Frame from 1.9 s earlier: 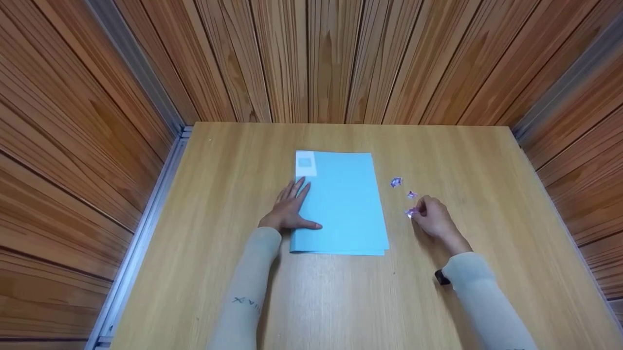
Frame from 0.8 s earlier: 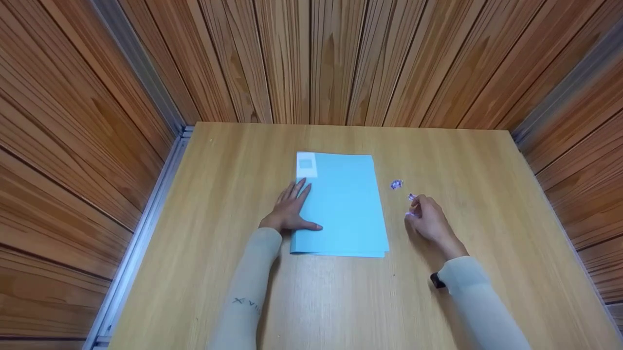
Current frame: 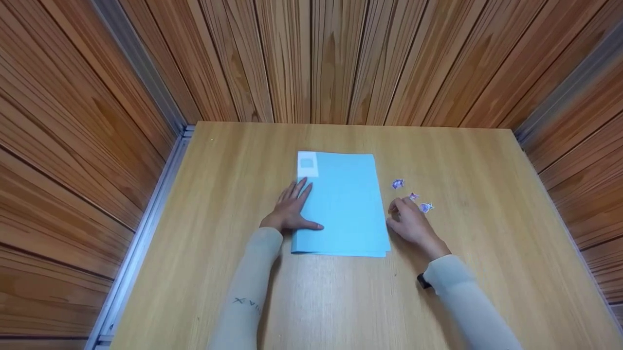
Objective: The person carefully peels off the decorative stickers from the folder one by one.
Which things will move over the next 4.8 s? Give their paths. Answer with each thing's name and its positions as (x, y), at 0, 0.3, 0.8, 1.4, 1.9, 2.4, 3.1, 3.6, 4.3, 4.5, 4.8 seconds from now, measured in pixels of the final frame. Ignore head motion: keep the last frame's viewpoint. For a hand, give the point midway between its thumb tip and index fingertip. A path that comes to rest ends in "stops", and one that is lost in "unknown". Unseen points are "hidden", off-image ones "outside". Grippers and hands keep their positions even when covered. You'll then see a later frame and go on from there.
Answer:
light blue folder: (340, 204) (340, 204) (340, 204) (340, 204) (340, 204) (339, 204) (339, 202) (343, 200) (350, 201) stops
right hand: (393, 215) (383, 214) (376, 216) stops

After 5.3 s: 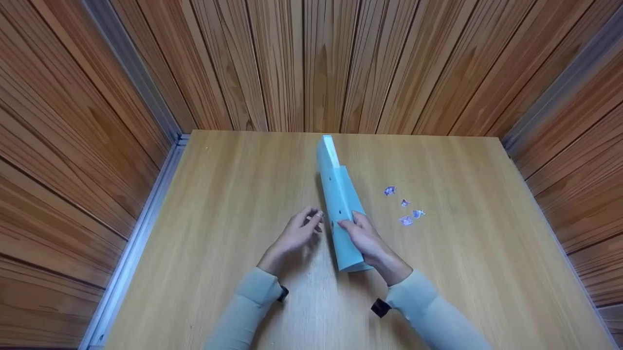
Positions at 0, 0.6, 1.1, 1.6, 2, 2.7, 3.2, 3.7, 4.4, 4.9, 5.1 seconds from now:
light blue folder: (342, 204) (350, 193) (354, 197) (345, 196) (342, 198) (339, 201) (338, 212) stops
left hand: (327, 214) (337, 222) (325, 218) (307, 207) (307, 207) (307, 209) (307, 215) (305, 218) (316, 216) stops
right hand: (342, 219) (363, 204) (383, 197) (384, 201) (383, 204) (380, 214) (379, 218) stops

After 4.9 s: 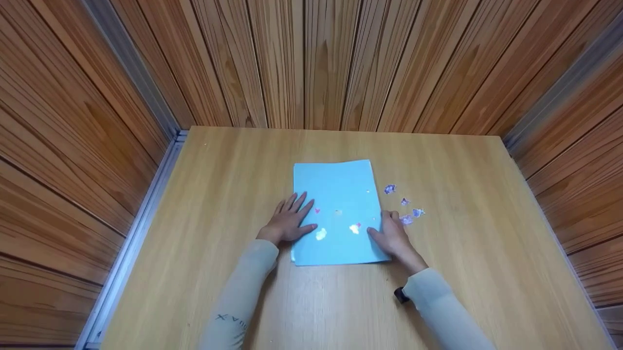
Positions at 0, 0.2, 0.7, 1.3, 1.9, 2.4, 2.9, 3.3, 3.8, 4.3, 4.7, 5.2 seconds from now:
right hand: (381, 219) (380, 218) (368, 221) stops

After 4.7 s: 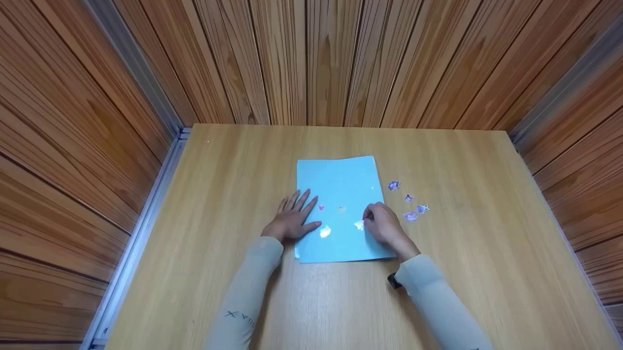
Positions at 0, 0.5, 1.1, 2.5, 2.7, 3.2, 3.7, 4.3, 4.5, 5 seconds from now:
pink and white cartoon sticker: (360, 225) (360, 225) (360, 225) (360, 225) (360, 225) (360, 225) (362, 224) (363, 223) (363, 222) (377, 220)
right hand: (369, 220) (368, 220) (368, 220) (369, 221) (369, 221) (369, 220) (370, 219) (371, 219) (373, 218) (385, 218)

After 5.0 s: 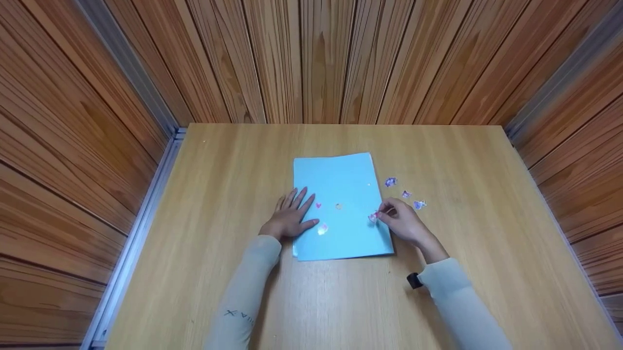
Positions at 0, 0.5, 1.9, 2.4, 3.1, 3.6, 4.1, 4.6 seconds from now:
pink and white cartoon sticker: (374, 217) (394, 219) (421, 229) hidden hidden hidden (421, 229) (421, 229)
right hand: (382, 214) (403, 217) (428, 228) unknown

